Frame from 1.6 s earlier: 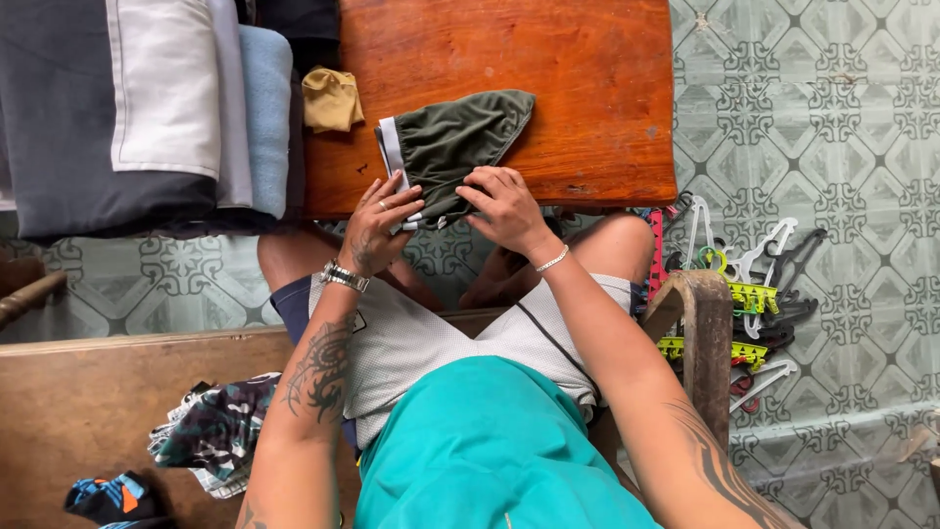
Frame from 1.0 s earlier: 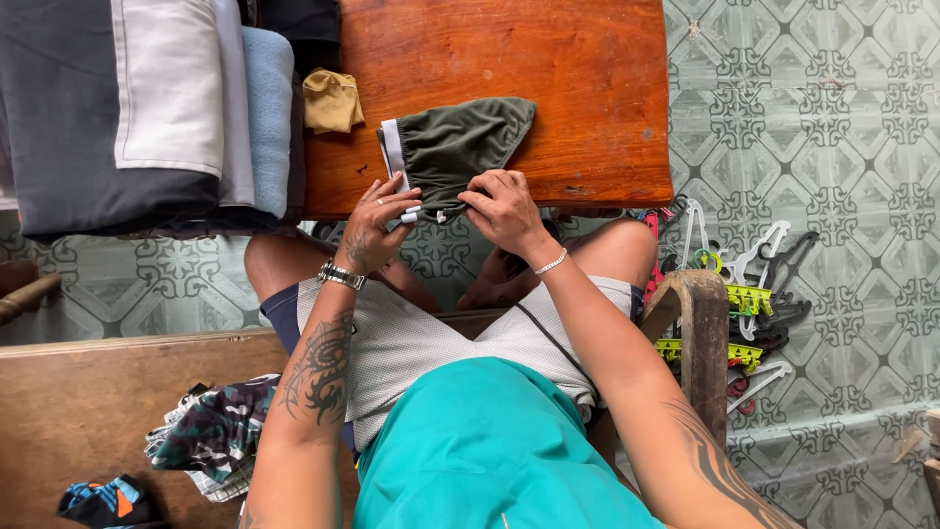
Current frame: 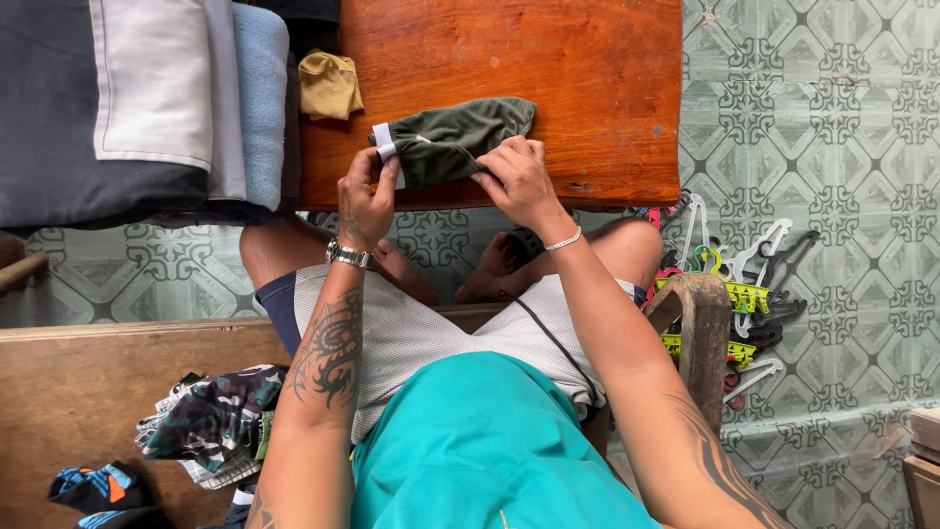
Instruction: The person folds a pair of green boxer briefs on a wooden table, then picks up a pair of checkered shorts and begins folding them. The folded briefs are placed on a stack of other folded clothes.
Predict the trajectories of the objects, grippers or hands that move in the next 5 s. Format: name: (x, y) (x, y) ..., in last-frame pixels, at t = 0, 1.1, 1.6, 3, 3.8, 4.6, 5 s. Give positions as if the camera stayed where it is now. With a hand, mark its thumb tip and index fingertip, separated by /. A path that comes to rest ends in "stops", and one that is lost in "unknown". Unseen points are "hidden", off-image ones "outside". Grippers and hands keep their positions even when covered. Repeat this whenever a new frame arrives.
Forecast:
green boxer briefs: (452, 141) (462, 151) (458, 151) (463, 149) (462, 150) (464, 160) (460, 135)
left hand: (393, 159)/(392, 158) (387, 136)/(380, 139) (392, 132)/(367, 137) (451, 180)/(433, 130) (403, 161)/(373, 116) (406, 135)/(416, 115) (408, 133)/(424, 116)
right hand: (476, 173)/(479, 168) (360, 222)/(369, 148) (407, 209)/(426, 130) (477, 138)/(495, 100) (502, 144)/(537, 98) (510, 181)/(521, 170) (487, 99)/(478, 90)

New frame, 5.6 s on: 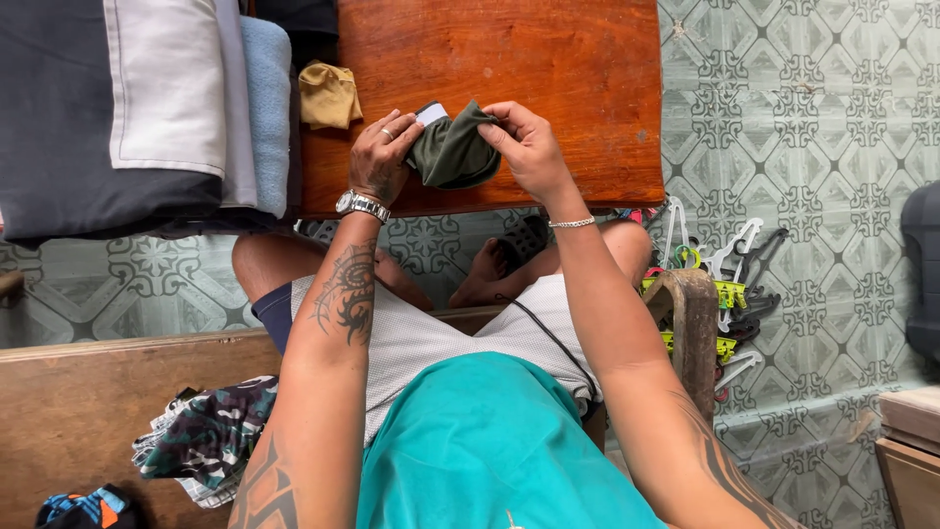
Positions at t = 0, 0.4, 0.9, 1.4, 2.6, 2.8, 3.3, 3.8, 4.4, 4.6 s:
green boxer briefs: (454, 148) (463, 154) (459, 160) (483, 115) (456, 126) (459, 127) (463, 127) (464, 140) (463, 138) (464, 132)
left hand: (401, 143)/(422, 127) (392, 138)/(409, 115) (410, 138)/(423, 123) (429, 108)/(421, 107) (431, 232)/(428, 237) (432, 228)/(429, 233) (450, 207)/(468, 182) (440, 218)/(451, 199) (445, 202)/(445, 181) (447, 187)/(437, 179)
right hand: (481, 123)/(473, 113) (534, 194)/(521, 195) (468, 241)/(475, 178) (613, 114)/(610, 100) (469, 212)/(467, 178) (470, 212)/(468, 179) (480, 210)/(478, 181) (484, 222)/(478, 201) (488, 200)/(483, 178) (482, 185)/(487, 165)

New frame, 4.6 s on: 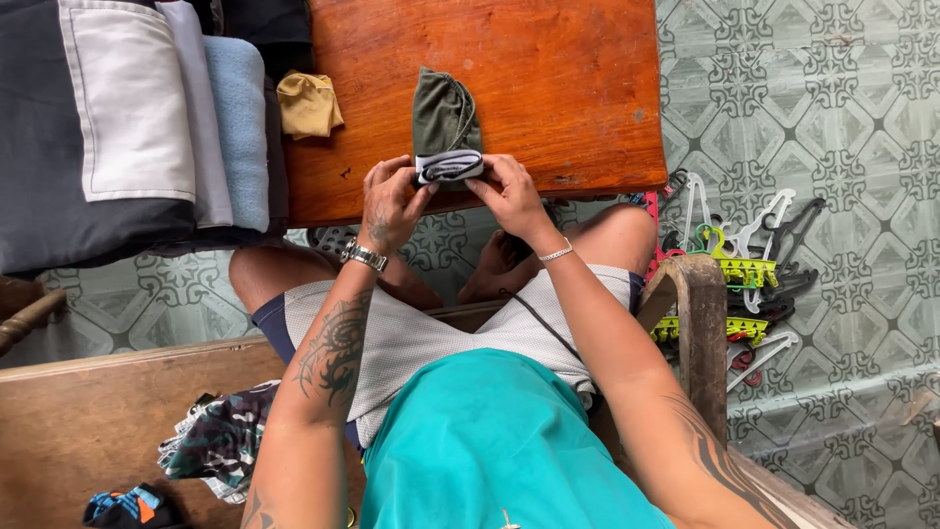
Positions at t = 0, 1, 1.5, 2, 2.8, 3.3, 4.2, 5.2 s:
green boxer briefs: (446, 129) (449, 128) (451, 165) (458, 157) (465, 159) (469, 165) (470, 162) (451, 163)
left hand: (433, 186)/(424, 179) (428, 169)/(443, 151) (435, 218)/(446, 183) (446, 167)/(423, 158) (447, 131)/(427, 154) (447, 123)/(432, 149) (445, 122)/(433, 149) (452, 132)/(432, 150)
right hand: (469, 182)/(473, 162) (439, 201)/(441, 152) (470, 219)/(452, 187) (476, 182)/(485, 146) (489, 147)/(491, 170) (509, 172)/(515, 200) (504, 169)/(504, 159) (426, 202)/(454, 124)

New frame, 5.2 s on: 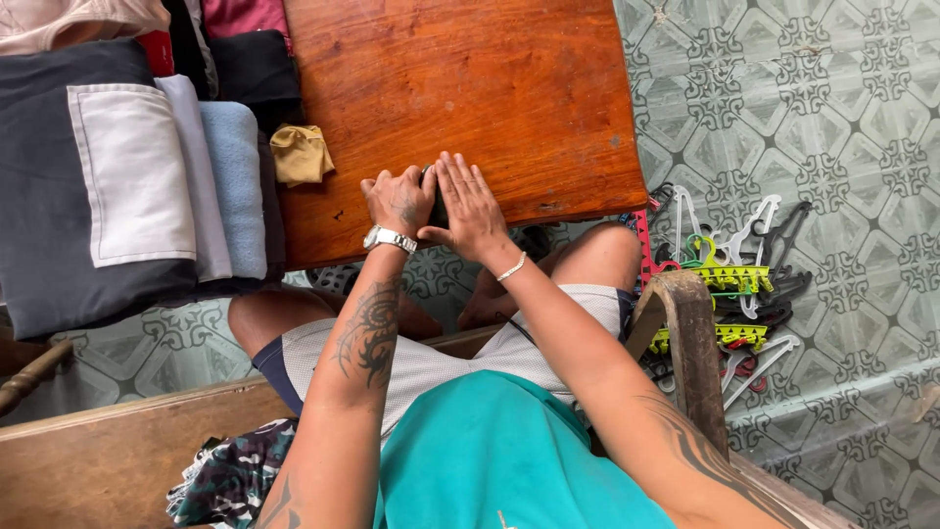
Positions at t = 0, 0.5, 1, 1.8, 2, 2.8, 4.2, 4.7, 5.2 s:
green boxer briefs: (436, 198) (448, 205) (454, 189) (436, 175) (436, 176) (437, 183) (410, 161) (407, 153) (392, 155)
left hand: (435, 169)/(418, 186) (474, 233)/(449, 167) (475, 244)/(435, 167) (497, 230)/(458, 148) (459, 247)/(459, 193) (376, 302)/(371, 307) (333, 318)/(299, 300) (324, 296)/(303, 294) (315, 299)/(297, 303)
right hand: (414, 238)/(435, 163) (423, 223)/(439, 152) (474, 203)/(477, 155) (488, 182)/(480, 150) (487, 184)/(480, 153) (482, 185)/(476, 155) (396, 197)/(393, 156) (406, 140)/(448, 149) (371, 163)/(402, 140)

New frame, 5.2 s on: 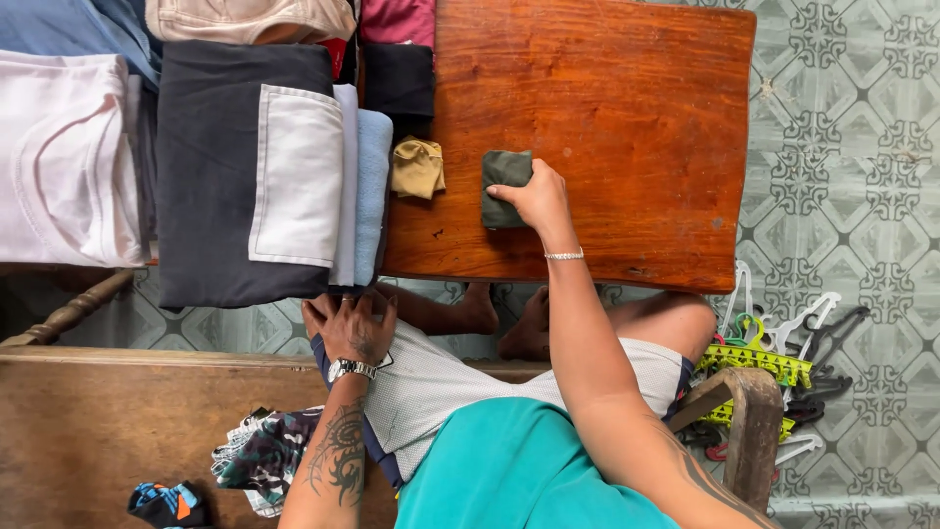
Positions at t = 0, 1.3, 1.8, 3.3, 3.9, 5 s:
green boxer briefs: (505, 188) (412, 13) (435, 9) hidden (397, 79) (407, 104)
left hand: (393, 304)/(372, 301) (389, 294)/(377, 314) (395, 294)/(375, 304) (399, 292)/(377, 321) (399, 292)/(380, 327) (476, 348)/(468, 315)
right hand: (489, 194)/(521, 177) outside outside (353, 42)/(355, 7) (357, 78)/(358, 36) (562, 343)/(553, 337)

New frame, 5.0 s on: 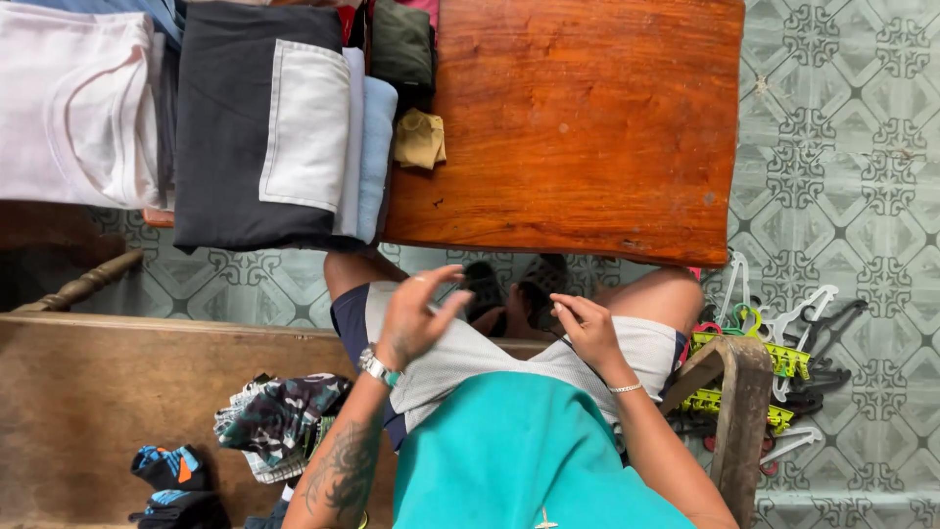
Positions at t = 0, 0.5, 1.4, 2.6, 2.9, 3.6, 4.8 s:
white and grey checkered shorts: (275, 464) (275, 464) (280, 442) (298, 449) (270, 465) (280, 417) (411, 286)
camouflage patterned shorts: (282, 414) (282, 414) (282, 414) (282, 414) (282, 414) (282, 414) (466, 325)
left hand: (473, 299)/(464, 268) outside (257, 412)/(233, 397) (262, 396)/(253, 375) (212, 441)/(210, 437) (281, 457)/(273, 449) (424, 340)/(418, 312)
right hand: (557, 306)/(548, 300) (526, 300)/(520, 293) (541, 289)/(538, 287) (514, 304)/(509, 300) (518, 302)/(513, 299) (516, 300)/(510, 297) (458, 316)/(452, 310)

